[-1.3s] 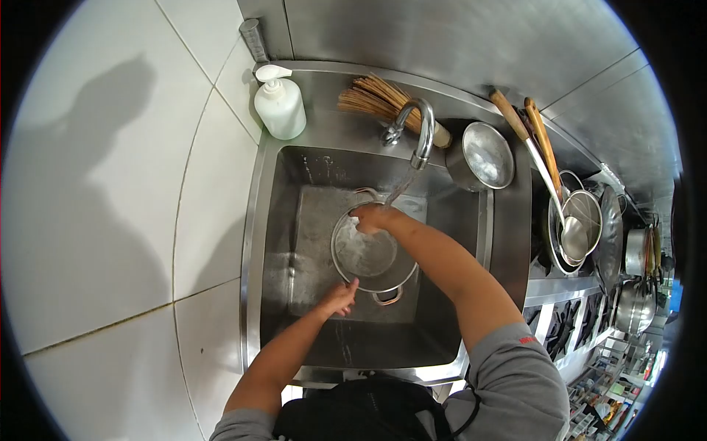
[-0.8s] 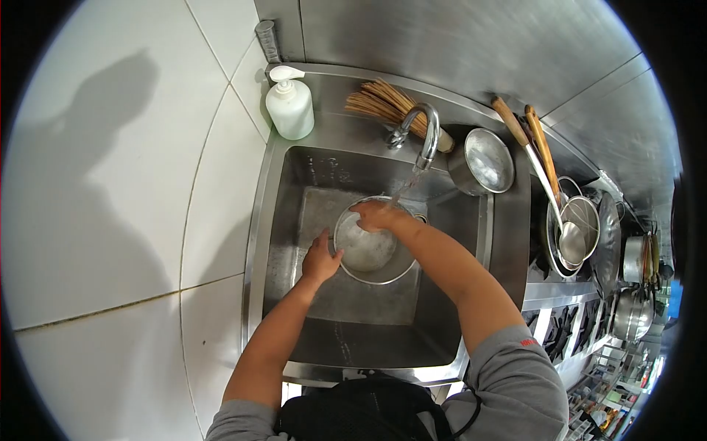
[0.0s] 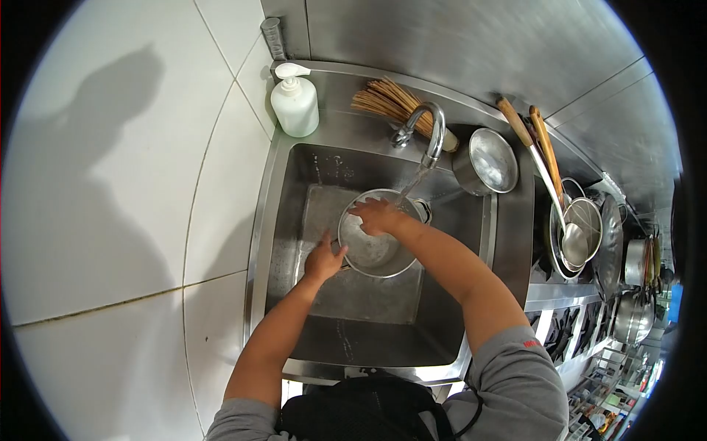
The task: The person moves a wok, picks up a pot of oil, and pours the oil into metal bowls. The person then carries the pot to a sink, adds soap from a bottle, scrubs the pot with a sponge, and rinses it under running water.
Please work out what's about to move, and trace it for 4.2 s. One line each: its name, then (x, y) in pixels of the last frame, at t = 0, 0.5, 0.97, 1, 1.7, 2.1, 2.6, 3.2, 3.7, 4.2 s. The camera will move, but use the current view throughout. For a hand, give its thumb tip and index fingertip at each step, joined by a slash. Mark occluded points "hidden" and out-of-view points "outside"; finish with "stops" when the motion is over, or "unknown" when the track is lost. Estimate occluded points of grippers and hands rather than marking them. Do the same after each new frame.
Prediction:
steel two-handled stockpot: (379, 234) (388, 229) (390, 224) (390, 224) (384, 239) (379, 234) (390, 256) (369, 265) (372, 251) (376, 252)
left hand: (344, 243)/(322, 229) (355, 279)/(345, 272) (348, 240)/(337, 233) (346, 239)/(337, 234) (363, 240)/(355, 238) (406, 293)/(394, 280) (419, 353)/(410, 352) (330, 287)/(328, 298) (341, 255)/(329, 260) (342, 260)/(328, 260)
right hand: (368, 224)/(350, 209) (373, 221)/(358, 208) (371, 222)/(360, 209) (370, 221)/(360, 208) (410, 242)/(417, 228) (396, 267)/(387, 269) (414, 259)/(394, 259) (382, 220)/(388, 218) (358, 227)/(350, 217) (372, 227)/(369, 212)

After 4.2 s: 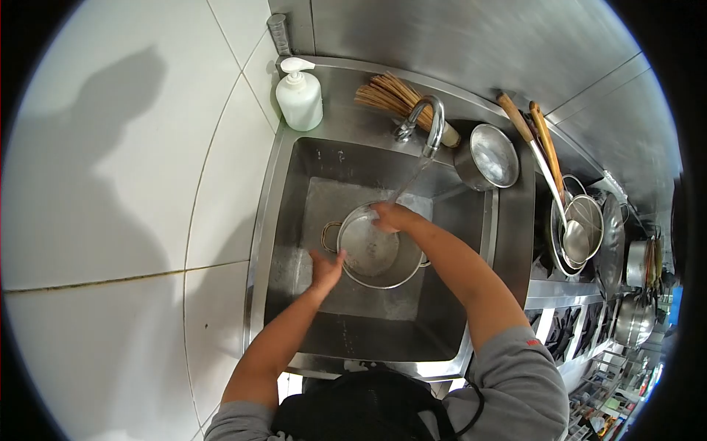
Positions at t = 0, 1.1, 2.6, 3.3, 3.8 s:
steel two-handled stockpot: (378, 246) (372, 233) (371, 258) (382, 330) (384, 329)
chrome faucet handle: (404, 131) (404, 131) hidden (410, 142) (417, 150)
left hand: (344, 254)/(330, 253) (335, 261)/(327, 249) (398, 351)/(398, 349) (328, 305)/(324, 310) (312, 321)/(310, 332)
right hand: (374, 221)/(371, 206) (378, 205)/(379, 192) (394, 262)/(376, 260) (412, 159)/(405, 126) (441, 243)/(434, 226)

